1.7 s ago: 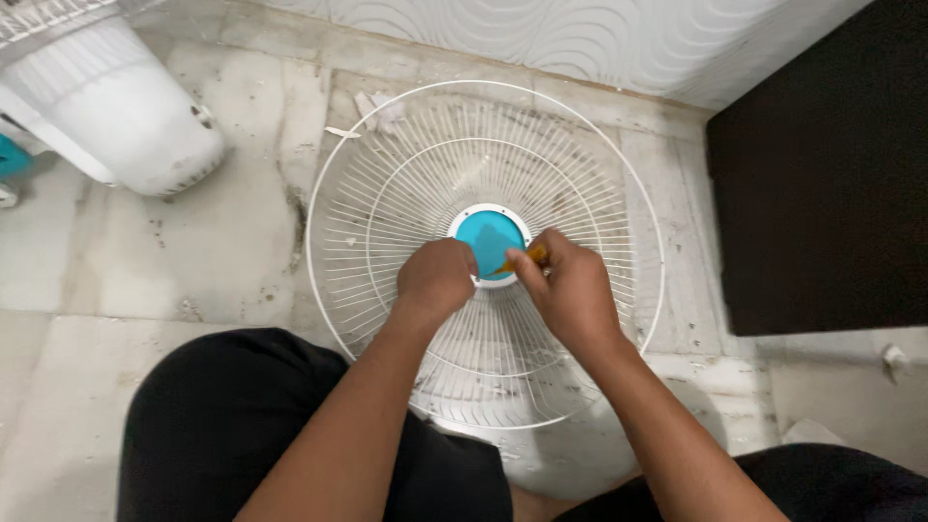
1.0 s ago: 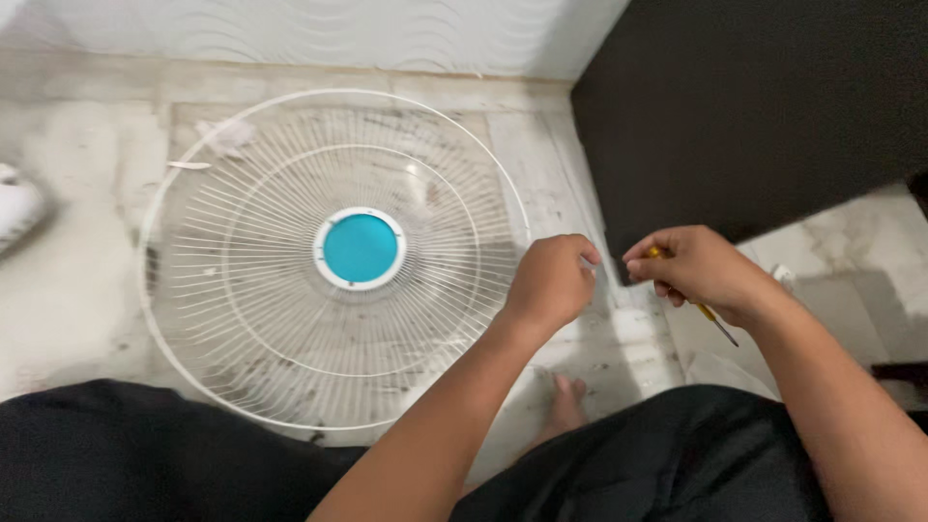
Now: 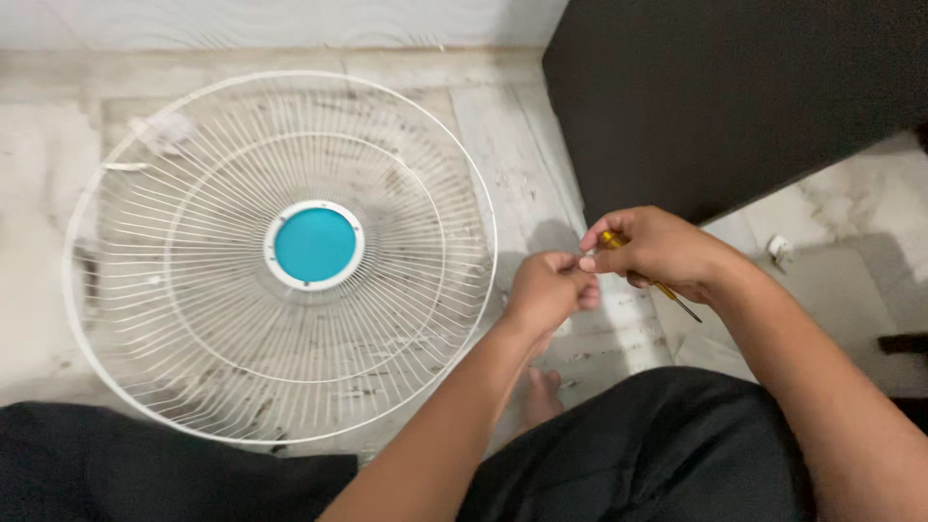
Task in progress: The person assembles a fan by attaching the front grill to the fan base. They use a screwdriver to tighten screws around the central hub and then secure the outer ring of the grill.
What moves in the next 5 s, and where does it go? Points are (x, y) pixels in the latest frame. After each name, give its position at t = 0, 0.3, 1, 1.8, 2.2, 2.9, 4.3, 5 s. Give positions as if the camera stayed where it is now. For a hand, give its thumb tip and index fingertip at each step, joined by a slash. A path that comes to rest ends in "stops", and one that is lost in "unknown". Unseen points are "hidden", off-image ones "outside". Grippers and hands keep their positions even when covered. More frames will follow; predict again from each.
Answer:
white wire fan grill with blue hub: (313, 245) (313, 245) (313, 245) (309, 238) (293, 224) (297, 228) (306, 241) (308, 243)
yellow-handled screwdriver: (652, 280) (509, 240) (395, 214) (455, 171) (477, 197) (499, 152) (380, 209) (372, 212)
small metal screw: (583, 257) (516, 247) (363, 224) hidden hidden hidden (349, 224) (345, 224)
left hand: (594, 268)/(595, 274) (473, 256)/(488, 268) (357, 230)/(357, 226) (362, 250)/(344, 235) (347, 234)/(329, 226) (348, 234)/(330, 226) (326, 236)/(324, 223) (286, 223)/(272, 195)
right hand: (581, 267)/(583, 258) (482, 273)/(479, 254) (369, 227)/(370, 226) (435, 182)/(438, 180) (452, 204)/(448, 195) (469, 154)/(478, 153) (355, 225)/(358, 223) (351, 223)/(352, 223)

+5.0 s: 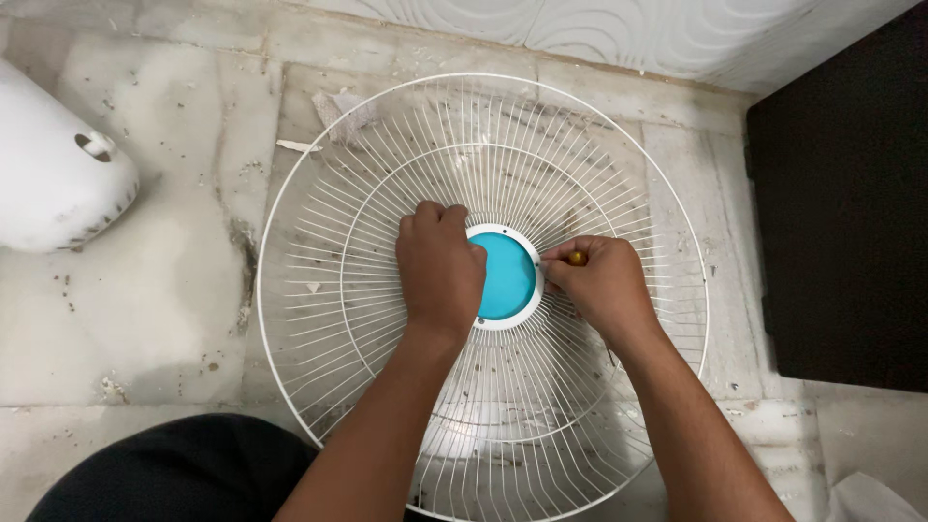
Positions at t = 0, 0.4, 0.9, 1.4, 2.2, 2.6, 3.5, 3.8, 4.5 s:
yellow-handled screwdriver: (576, 260) (556, 260) (517, 259) (483, 252) (488, 252) (502, 244) (538, 225) (527, 231) (510, 238)
small metal screw: (538, 264) (515, 261) (486, 257) (456, 253) (461, 251) hidden hidden (461, 247) hidden
left hand: (468, 245)/(463, 211) (468, 245)/(463, 210) (442, 252)/(458, 219) (445, 252)/(455, 224) (458, 246)/(456, 223) (457, 242)/(459, 227) (466, 253)/(459, 235) stops
right hand: (547, 266)/(545, 264) (529, 269)/(526, 265) (487, 264)/(487, 254) (470, 253)/(471, 230) (468, 254)/(471, 229) (469, 255)/(470, 236) (552, 167)/(540, 192) (503, 239)/(510, 229) (488, 245)/(494, 237)

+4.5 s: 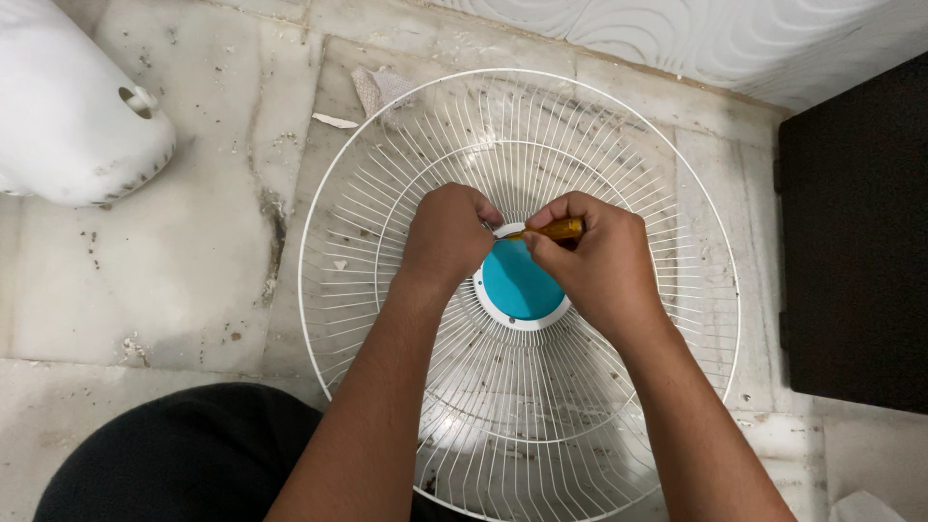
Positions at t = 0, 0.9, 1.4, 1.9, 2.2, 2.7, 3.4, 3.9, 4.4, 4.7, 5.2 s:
yellow-handled screwdriver: (554, 231) (553, 226) (553, 225) (554, 223) (539, 221) (533, 217) (536, 218) (527, 225) (541, 222) (530, 230) (557, 220)
left hand: (504, 246)/(495, 223) (493, 239)/(496, 225) (491, 233)/(497, 223) (487, 233)/(497, 224) (493, 231)/(497, 222) (490, 237)/(495, 224) (498, 244)/(495, 224) (489, 233)/(496, 222) (487, 230)/(495, 221) (492, 234)/(495, 222) (513, 242)/(515, 222)
right hand: (531, 235)/(537, 228) (527, 227)/(542, 225) (526, 225)/(539, 224) (523, 224)/(542, 223) (520, 217)/(535, 213) (528, 217)/(518, 184) (536, 199)/(544, 174) (521, 214)/(534, 203) (519, 219)/(544, 228) (514, 239)/(524, 231) (543, 216)/(553, 258)

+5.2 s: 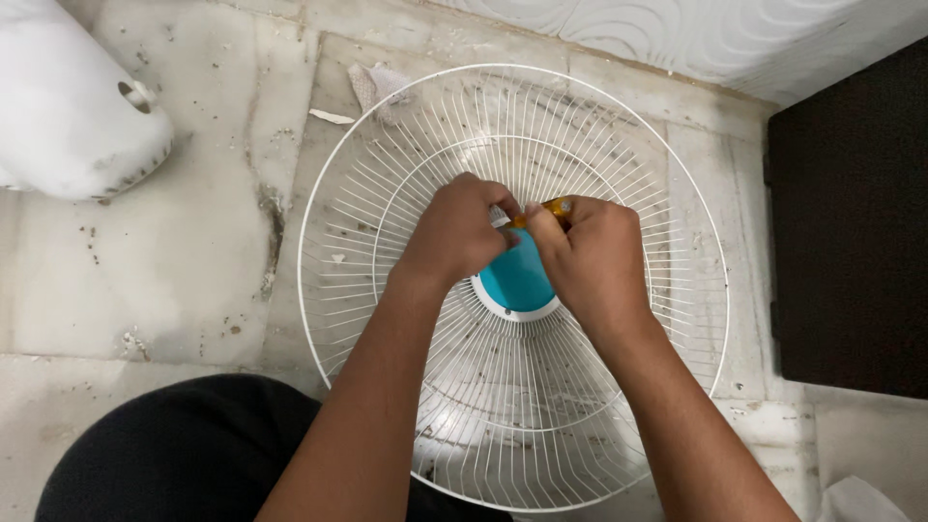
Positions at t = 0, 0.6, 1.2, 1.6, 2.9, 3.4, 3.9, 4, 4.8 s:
white wire fan grill with blue hub: (518, 268) (512, 263) (511, 263) (511, 263) (516, 249) stops
yellow-handled screwdriver: (548, 210) (532, 221) (511, 213) (525, 216) (816, 372) (836, 357) (860, 304) (811, 277) (589, 247)
left hand: (507, 234)/(508, 214) (495, 230)/(506, 191) (473, 238)/(479, 209) (479, 243)/(478, 210) (738, 380)/(750, 376) (751, 381)/(754, 380) (752, 348)/(736, 341) (634, 301)/(625, 289) (549, 244)/(558, 239)
right hand: (534, 206)/(545, 247) (529, 231)/(530, 211) (512, 193)/(540, 196) (520, 223)/(530, 214) (783, 390)/(785, 400) (806, 370)/(802, 383) (808, 316)/(795, 309) (756, 272)/(741, 261) (562, 249)/(558, 256)

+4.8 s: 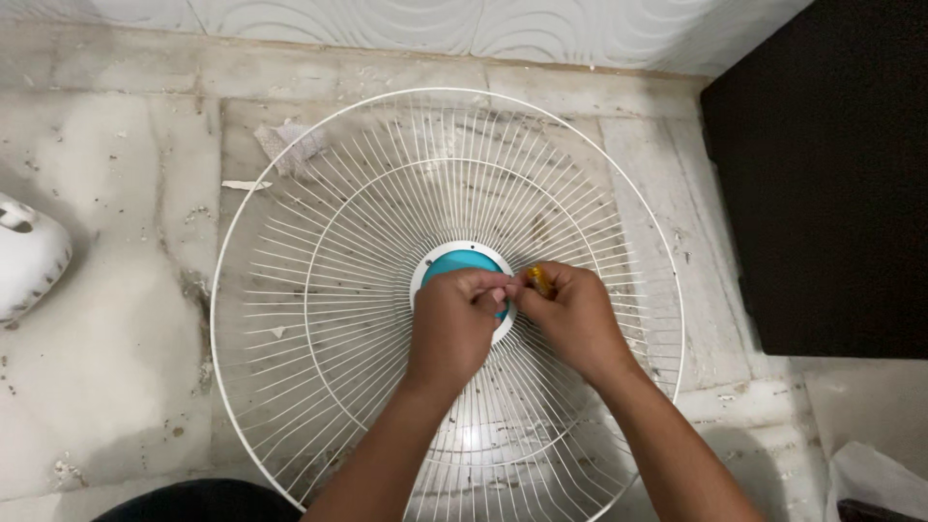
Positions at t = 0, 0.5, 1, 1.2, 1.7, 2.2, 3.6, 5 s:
yellow-handled screwdriver: (541, 281) (544, 271) (543, 270) (541, 267) (536, 267) (522, 271) (557, 266) (550, 267)
left hand: (497, 288)/(506, 280) (510, 316)/(500, 262) (505, 318)/(495, 262) (504, 318)/(493, 264) (504, 312)/(497, 265) (494, 311)/(496, 264) (495, 314)/(493, 270) (495, 313)/(493, 273)
right hand: (513, 289)/(511, 296) (517, 277)/(516, 291) (514, 282)/(523, 295) (513, 278)/(521, 290) (511, 279)/(509, 282) (512, 280)/(527, 290) (549, 272)/(547, 265) (533, 262)/(555, 265)

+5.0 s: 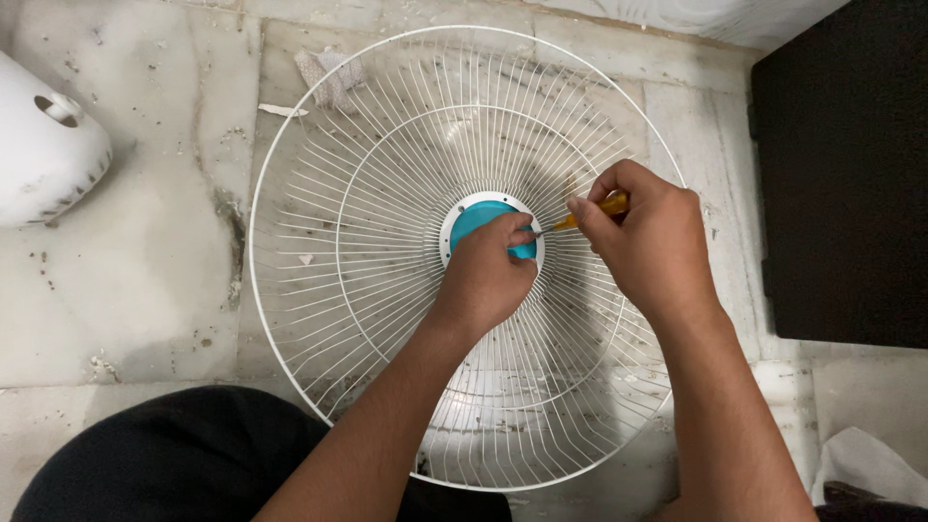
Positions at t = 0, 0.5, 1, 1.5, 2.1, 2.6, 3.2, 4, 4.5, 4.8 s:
yellow-handled screwdriver: (592, 213) (588, 212) (577, 237) (579, 231) (581, 231) (585, 222) (581, 219) stops
right hand: (576, 206)/(596, 213) (575, 207)/(587, 211) (579, 242)/(567, 215) (574, 234)/(576, 224) (576, 232)/(589, 232) (577, 221)/(599, 201) (578, 206)/(593, 193) (562, 212)/(572, 202) (582, 222)/(576, 213) (557, 213)/(581, 209)

